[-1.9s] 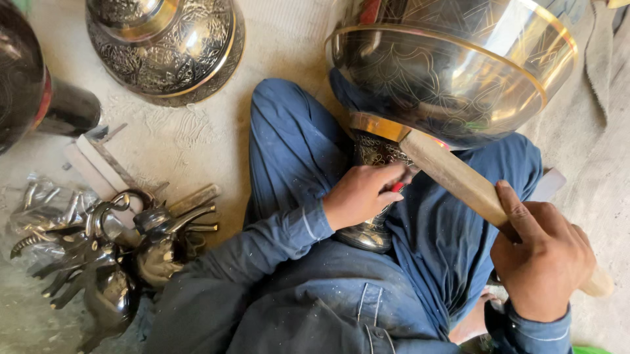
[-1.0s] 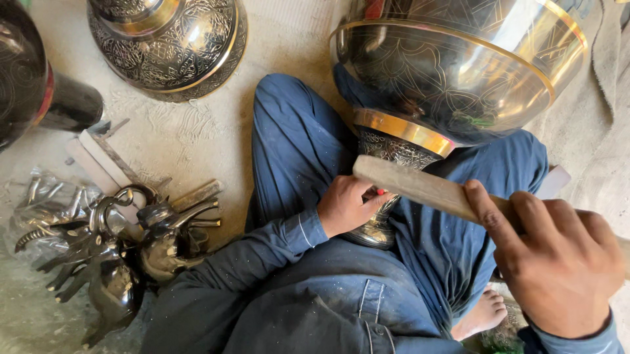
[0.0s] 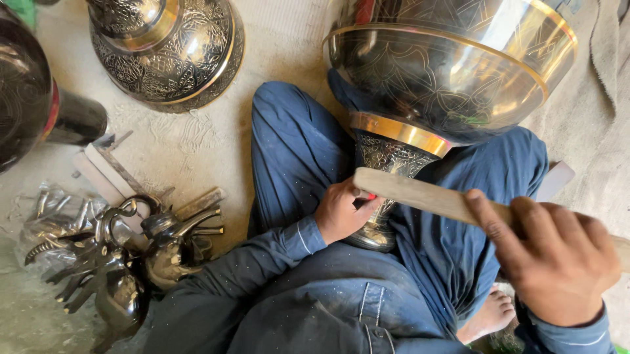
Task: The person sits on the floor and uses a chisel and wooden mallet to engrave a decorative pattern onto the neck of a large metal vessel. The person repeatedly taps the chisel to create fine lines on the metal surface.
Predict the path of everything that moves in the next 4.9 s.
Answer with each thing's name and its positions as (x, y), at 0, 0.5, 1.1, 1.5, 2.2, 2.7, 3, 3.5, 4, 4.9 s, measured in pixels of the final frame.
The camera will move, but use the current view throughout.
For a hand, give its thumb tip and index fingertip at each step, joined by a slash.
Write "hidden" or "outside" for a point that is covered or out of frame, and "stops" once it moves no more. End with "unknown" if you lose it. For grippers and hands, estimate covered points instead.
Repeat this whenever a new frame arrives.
wooden stick mallet: (461, 206) (485, 193) (458, 217) (477, 212) (492, 214) (505, 206) (483, 202) (493, 198) (485, 206) (548, 190)
small chisel with red band: (371, 197) (384, 187) (386, 192) (388, 196) (410, 192) (408, 193) (396, 190) (390, 191) (384, 198) (336, 135)
left hand: (385, 200)/(377, 192) (392, 198)/(384, 186) (380, 205)/(378, 194) (396, 203)/(390, 190) (408, 207)/(408, 193) (406, 209)/(404, 195) (400, 201)/(400, 181) (396, 202)/(388, 190) (392, 205)/(383, 196) (345, 138)/(344, 134)
right hand: (505, 218)/(481, 190) (526, 222)/(515, 184) (501, 221)/(476, 199) (536, 237)/(510, 203) (508, 239)/(519, 204) (504, 230)/(529, 194) (499, 237)/(502, 194) (510, 225)/(508, 181) (512, 233)/(504, 192) (460, 193)/(474, 187)

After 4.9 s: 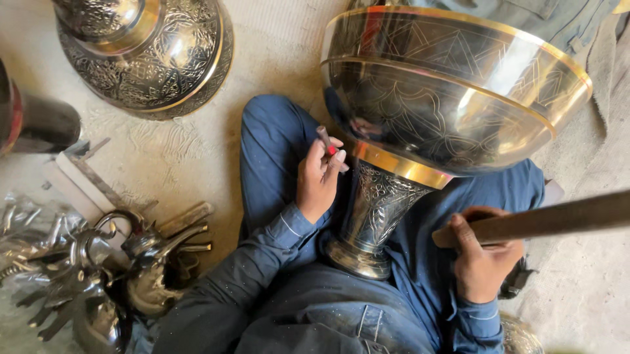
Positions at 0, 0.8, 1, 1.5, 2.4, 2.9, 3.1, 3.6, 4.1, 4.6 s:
wooden stick mallet: (546, 220) (604, 76) (597, 69) (492, 213) (500, 230) (464, 222) (483, 214) (468, 202) (444, 212) (488, 191)
small chisel with red band: (331, 149) (334, 142) (329, 142) (387, 183) (403, 195) (403, 203) (385, 187) (383, 188) (375, 195) (387, 191)
left hand: (340, 154)/(339, 148) (344, 135)/(341, 134) (340, 136)/(336, 138) (392, 199)/(397, 176) (395, 211)/(416, 187) (395, 214)/(416, 196) (391, 201)/(393, 182) (392, 200)/(386, 185) (386, 204)/(373, 194) (393, 199)/(392, 183)
right hand: (458, 217)/(472, 211) (552, 99)/(570, 87) (548, 87)/(574, 63) (463, 245)/(498, 214) (484, 264)/(509, 229) (471, 261)/(490, 224) (485, 246)/(506, 213) (511, 235)/(495, 189) (507, 250)/(468, 204) (518, 232)/(514, 189)

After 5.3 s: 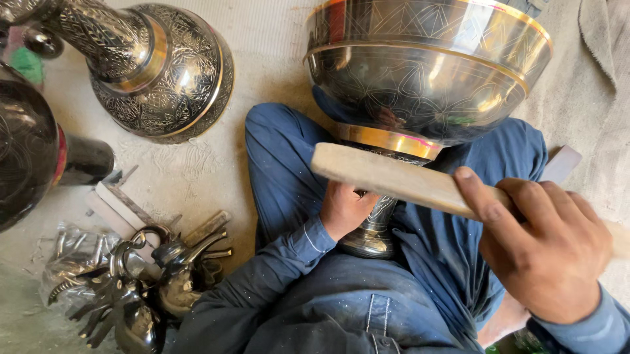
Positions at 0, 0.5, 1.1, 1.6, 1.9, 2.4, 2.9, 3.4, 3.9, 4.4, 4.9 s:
wooden stick mallet: (443, 193) (475, 166) (446, 191) (485, 195) (488, 183) (503, 201) (479, 203) (521, 184) (524, 199) (516, 192) (488, 153)
small chisel with red band: (386, 175) (386, 174) (391, 169) (396, 166) (400, 170) (409, 178) (409, 184) (398, 162) (412, 171) (397, 154) (395, 165)
left hand: (384, 185)/(378, 176) (396, 178)/(387, 169) (387, 184)/(382, 172) (397, 177)/(397, 159) (398, 186)/(411, 152) (404, 194)/(425, 168) (404, 195)/(429, 173) (398, 177)/(407, 144) (404, 188)/(427, 162) (398, 173)/(404, 140) (397, 177)/(401, 149)
right hand: (499, 207)/(462, 171) (522, 198)/(502, 155) (508, 212)/(469, 174) (476, 218)/(511, 175) (480, 213)/(508, 178) (501, 230)/(520, 196) (489, 241)/(502, 203) (492, 217)/(524, 183) (501, 221)/(525, 192) (493, 215)/(522, 186) (533, 180)/(526, 139)

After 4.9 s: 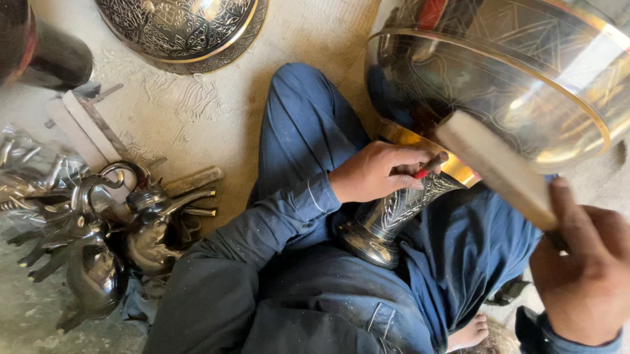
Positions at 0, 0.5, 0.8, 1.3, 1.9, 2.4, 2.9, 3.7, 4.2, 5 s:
wooden stick mallet: (522, 192) (501, 152) (480, 156) (484, 177) (502, 171) (486, 192) (500, 197) (499, 199) (504, 205) (528, 248)
small chisel with red band: (421, 173) (400, 174) (403, 175) (400, 176) (402, 179) (404, 183) (409, 186) (406, 189) (412, 191) (396, 163)
left hand: (419, 186)/(433, 159) (413, 189)/(405, 171) (411, 190)/(399, 178) (410, 191)/(398, 179) (412, 196)/(406, 181) (412, 197)/(407, 182) (415, 200)/(412, 184) (414, 202)/(408, 187) (416, 204)/(418, 187) (407, 181)/(403, 166)
right hand: (554, 230)/(570, 192) (556, 191)/(538, 150) (538, 180)/(510, 142) (547, 204)/(518, 161) (552, 212)/(541, 169) (553, 228)/(520, 185) (555, 231)/(542, 186) (546, 247)/(538, 197) (541, 250)/(532, 200) (513, 254)/(552, 228)

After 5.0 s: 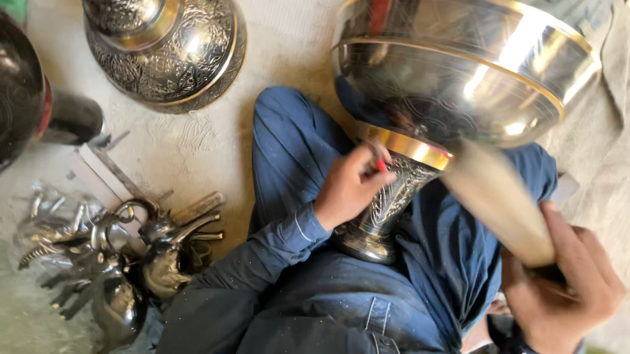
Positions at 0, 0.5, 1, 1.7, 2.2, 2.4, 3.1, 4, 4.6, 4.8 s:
wooden stick mallet: (517, 226) (483, 208) (507, 219) (503, 225) (499, 221) (483, 218) (477, 221) (477, 215) stops
small chisel with red band: (380, 164) (413, 170) (415, 173) (422, 177) (418, 176) (422, 179) (421, 183) (419, 185) (417, 189) (418, 191)
left hand: (394, 179)/(387, 166) (412, 182)/(422, 156) (408, 186)/(428, 163) (411, 189)/(437, 168) (410, 190)/(438, 163) (413, 192)/(439, 170) (411, 196)/(430, 178) (408, 198)/(428, 181) (407, 202)/(421, 185) (407, 203)/(420, 187)
right hand: (505, 235)/(535, 203) (450, 242)/(469, 226) (491, 255)/(530, 217) (475, 260)/(512, 226) (483, 254)/(525, 225) (477, 254)/(511, 222) (471, 257)/(508, 222) (469, 253)/(499, 214) (475, 249)/(506, 221) (476, 248)/(508, 218)

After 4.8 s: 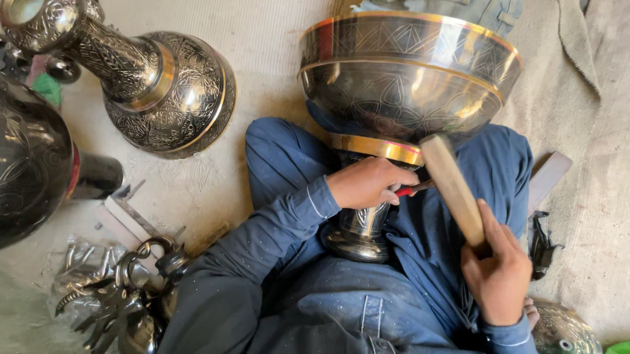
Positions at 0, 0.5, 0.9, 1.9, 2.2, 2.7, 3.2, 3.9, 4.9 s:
wooden stick mallet: (464, 206) (468, 208) (471, 208) (485, 183) (488, 186) (491, 186) (490, 182) (513, 166) (498, 181)
small chisel with red band: (405, 192) (404, 195) (402, 194) (357, 157) (353, 158) (359, 160) (389, 157) (396, 157) (408, 162)
left hand: (398, 205)/(406, 188) (397, 209)/(407, 194) (394, 209)/(402, 194) (367, 166)/(360, 146) (364, 167)/(358, 150) (370, 168)/(362, 154) (397, 168)/(393, 141) (403, 168)/(403, 134) (410, 172)/(422, 143)
right hand: (472, 238)/(494, 203) (473, 242)/(487, 205) (471, 241)/(486, 204) (464, 218)/(484, 191) (465, 219)/(481, 204) (464, 219)/(480, 212) (469, 219)/(498, 179) (515, 198)/(527, 160) (527, 223)/(528, 179)

